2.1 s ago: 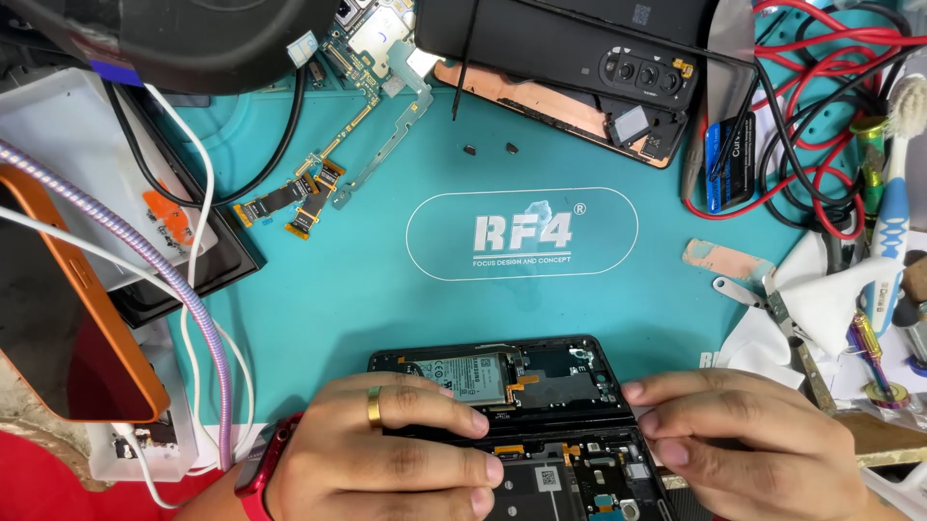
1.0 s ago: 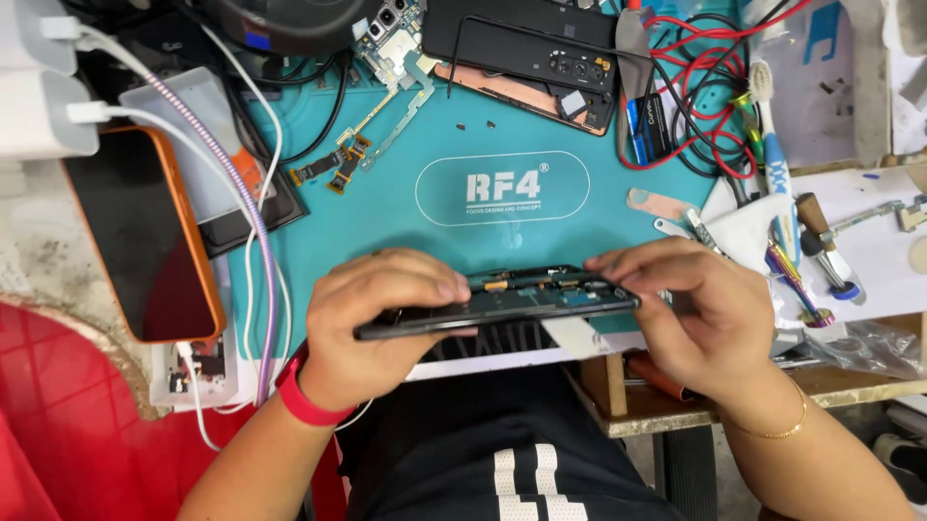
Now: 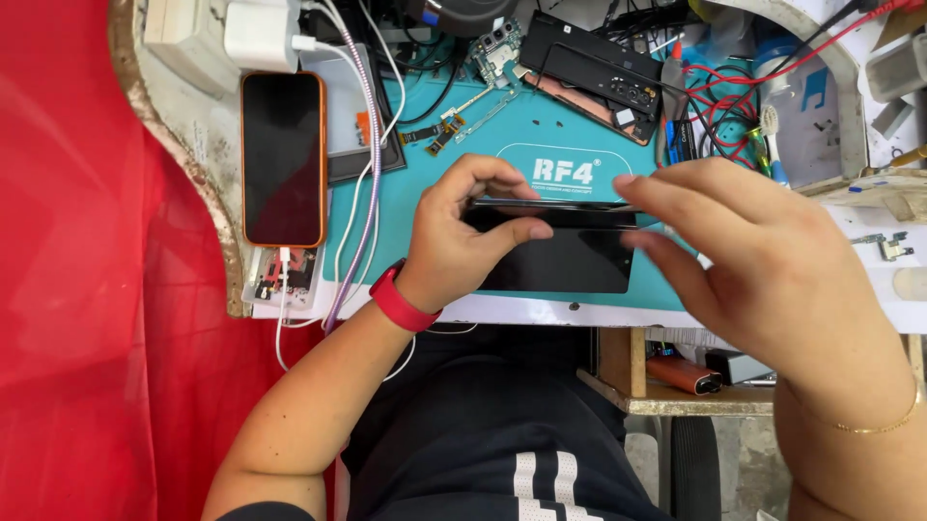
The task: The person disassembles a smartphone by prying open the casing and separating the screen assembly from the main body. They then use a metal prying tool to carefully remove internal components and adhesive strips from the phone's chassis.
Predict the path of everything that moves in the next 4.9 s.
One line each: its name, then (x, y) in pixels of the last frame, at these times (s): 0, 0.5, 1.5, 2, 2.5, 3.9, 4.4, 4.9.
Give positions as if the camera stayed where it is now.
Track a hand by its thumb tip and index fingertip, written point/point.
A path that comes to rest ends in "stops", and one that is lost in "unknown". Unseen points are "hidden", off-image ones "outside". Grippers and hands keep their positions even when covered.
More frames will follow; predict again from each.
black foldable smartphone: (553, 243) (547, 238) (540, 234) (536, 237) (531, 237) (506, 241) (512, 238) (563, 232)
translucent plastic pry card: hidden hidden (563, 199) (547, 206) (527, 210) hidden hidden hidden
left hand: (550, 227)/(521, 185) (519, 215)/(513, 190) (516, 217)/(508, 194) (517, 222)/(507, 197) (517, 225)/(505, 196) (473, 243)/(458, 220) (459, 238)/(456, 223) (478, 247)/(463, 236)
right hand: (636, 231)/(626, 189) (640, 188)/(620, 208) (603, 184)/(587, 202) (593, 184)/(565, 210) (603, 195)/(549, 215) (585, 193)/(529, 219) (544, 209)/(535, 173) outside

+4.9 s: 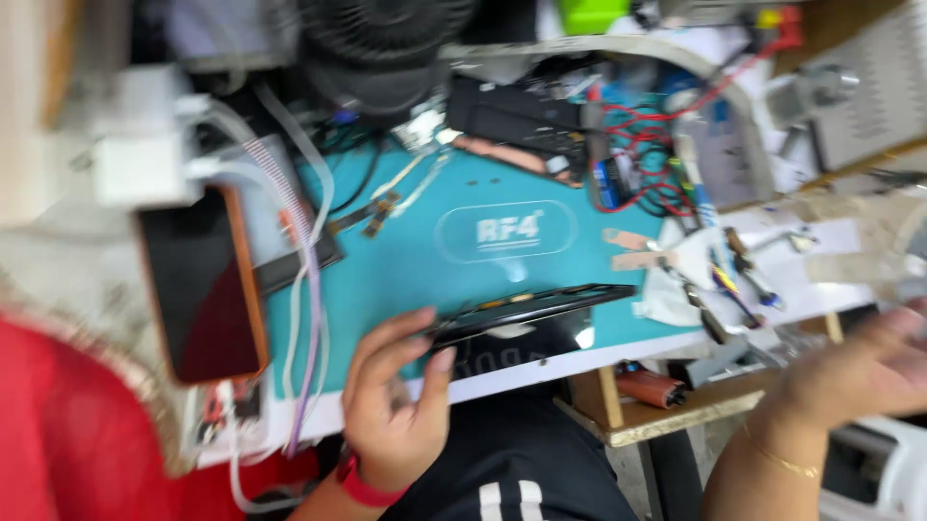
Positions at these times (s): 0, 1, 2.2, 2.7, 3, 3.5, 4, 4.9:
black foldable smartphone: (524, 321) (514, 325) (512, 323) (529, 318) (528, 318) (506, 303) stops
translucent plastic pry card: hidden hidden hidden hidden (516, 320) (506, 338) (532, 356) (508, 347)
needle-tip squeeze bottle: (847, 268) (676, 363) (618, 397) outside (851, 284) hidden hidden hidden
left hand: (441, 353)/(423, 347) (440, 342)/(425, 334) (439, 339)/(420, 333) (447, 336)/(423, 336) (451, 334)/(426, 340) (443, 343)/(427, 350) stops
right hand: (912, 311)/outside (672, 348)/(684, 303) (684, 312)/(684, 284) (864, 267)/(925, 281) unknown

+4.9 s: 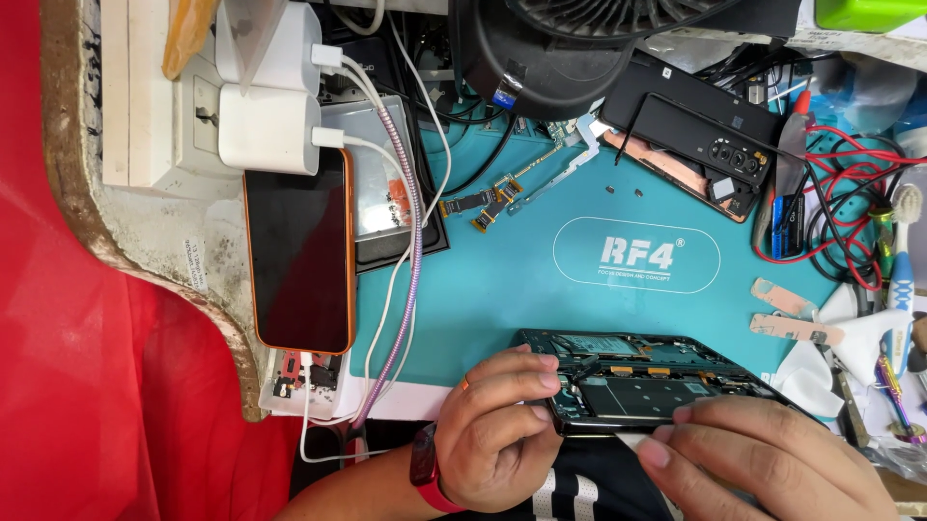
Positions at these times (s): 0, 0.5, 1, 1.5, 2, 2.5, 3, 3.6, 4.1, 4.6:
black foldable smartphone: (645, 385) (645, 384) (643, 382) (638, 382) (637, 383) (641, 399) (642, 411) (654, 420) stops
translucent plastic pry card: (634, 443) (619, 438) (625, 436) (612, 430) (622, 430) hidden hidden hidden hidden hidden
left hand: (544, 400)/(537, 419) (542, 398)/(537, 418) (544, 397)/(538, 416) (551, 398)/(538, 415) (559, 402)/(545, 413) (574, 387)/(558, 385) (572, 377)/(557, 371) (580, 384)/(560, 380) (582, 390)/(562, 387) (586, 400)/(565, 407)
right hand: (658, 478)/(634, 439) (651, 456)/(621, 430) (638, 459)/(631, 434) (638, 454)/(611, 427) (663, 477)/(628, 437) (743, 399)/(706, 378) (773, 379)/(722, 379) (809, 386)/(741, 387) (793, 385)/(758, 383) (802, 447)/(749, 429)

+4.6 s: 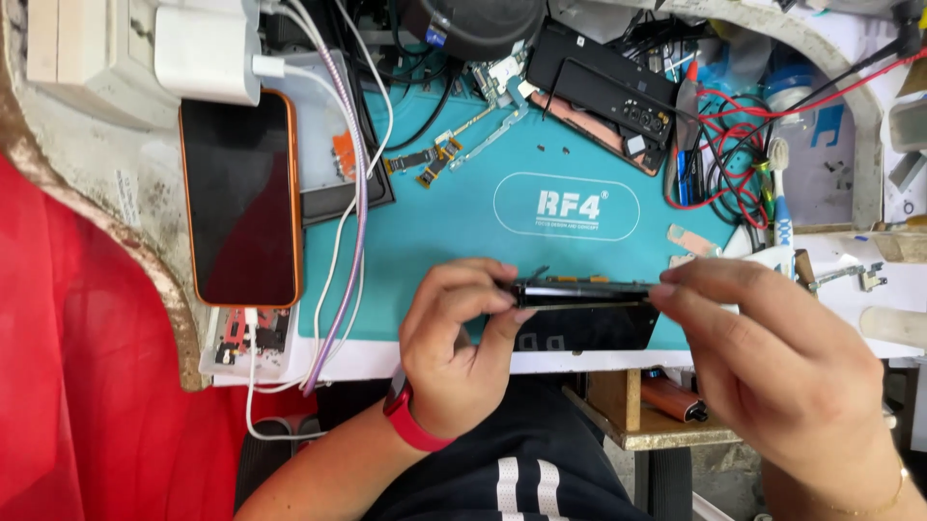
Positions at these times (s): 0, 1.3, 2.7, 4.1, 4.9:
black foldable smartphone: (582, 308) (591, 322) (581, 313) (595, 292) (599, 287)
translucent plastic pry card: hidden (677, 387) (654, 367) hidden (692, 276)
left hand: (523, 300)/(504, 306) (501, 315)/(513, 327) (494, 336)/(506, 338) (530, 269)/(514, 274) (541, 273)/(519, 268)
right hand: (699, 307)/(659, 303) (681, 390)/(693, 414) (681, 388)/(659, 356) (743, 262)/(678, 267) (762, 253)/(700, 255)

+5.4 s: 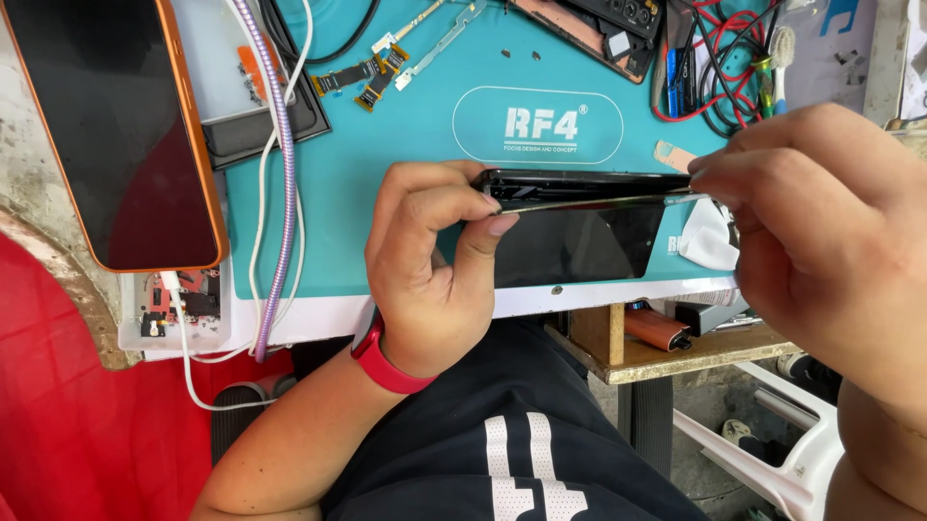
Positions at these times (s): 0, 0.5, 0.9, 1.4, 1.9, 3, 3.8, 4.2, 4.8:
black foldable smartphone: (579, 220) (601, 231) (602, 238) (582, 246) (588, 261) (587, 231) (602, 237) (606, 257) (607, 246)
translucent plastic pry card: (681, 198) (725, 209) (703, 271) (697, 297) hidden (913, 266) (674, 183) (678, 190) (658, 200)
copper-pink thin pry strip: hidden (695, 188) (695, 188) (695, 188) (695, 188) (695, 188) (695, 188) (695, 187) (756, 191)
left hand: (497, 204)/(487, 208) (495, 234)/(489, 246) (493, 281)/(504, 284) (495, 294)/(503, 293) (485, 286)/(498, 286) (496, 301)/(499, 305) (498, 257)/(476, 255) (501, 262)/(480, 258) (500, 251)/(481, 250)
right hand: (764, 167)/(704, 178) (817, 192)/(784, 208) (761, 291)/(726, 268) (707, 288)/(712, 276) (715, 318)/(704, 318) outside (812, 238)/(806, 227) (759, 201)/(761, 176) (811, 212)/(806, 189)

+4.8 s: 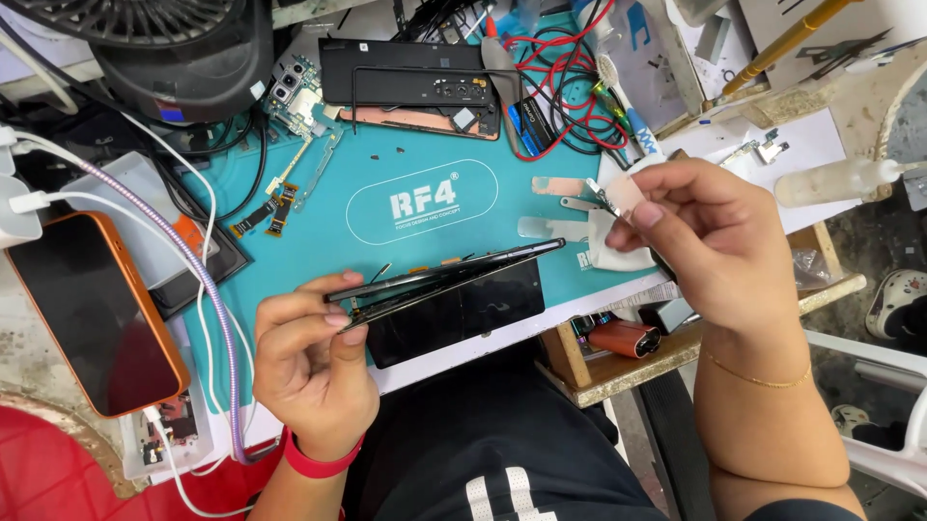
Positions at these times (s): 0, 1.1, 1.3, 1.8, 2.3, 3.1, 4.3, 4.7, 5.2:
copper-pink thin pry strip: (623, 195) (582, 247) (585, 247) (576, 244) hidden hidden hidden hidden hidden
needle-tip squeeze bottle: (831, 182) (831, 182) (831, 182) (831, 182) (831, 182) (831, 182) (831, 182) (857, 206) (699, 261)
left hand: (351, 325)/(337, 329) (349, 324)/(338, 327) (350, 325)/(338, 327) (352, 325)/(339, 326) (351, 348)/(350, 350) (348, 354)/(356, 358) (356, 328)/(341, 325) (349, 306)/(333, 310) (350, 304)/(335, 308)
right hand: (635, 209)/(627, 190) (620, 236)/(591, 247) (608, 238)/(591, 243) (579, 234)/(576, 250) (585, 276)/(575, 259) (583, 256)/(549, 247) (832, 201)/outside (832, 215)/(906, 172) (678, 264)/(691, 234)

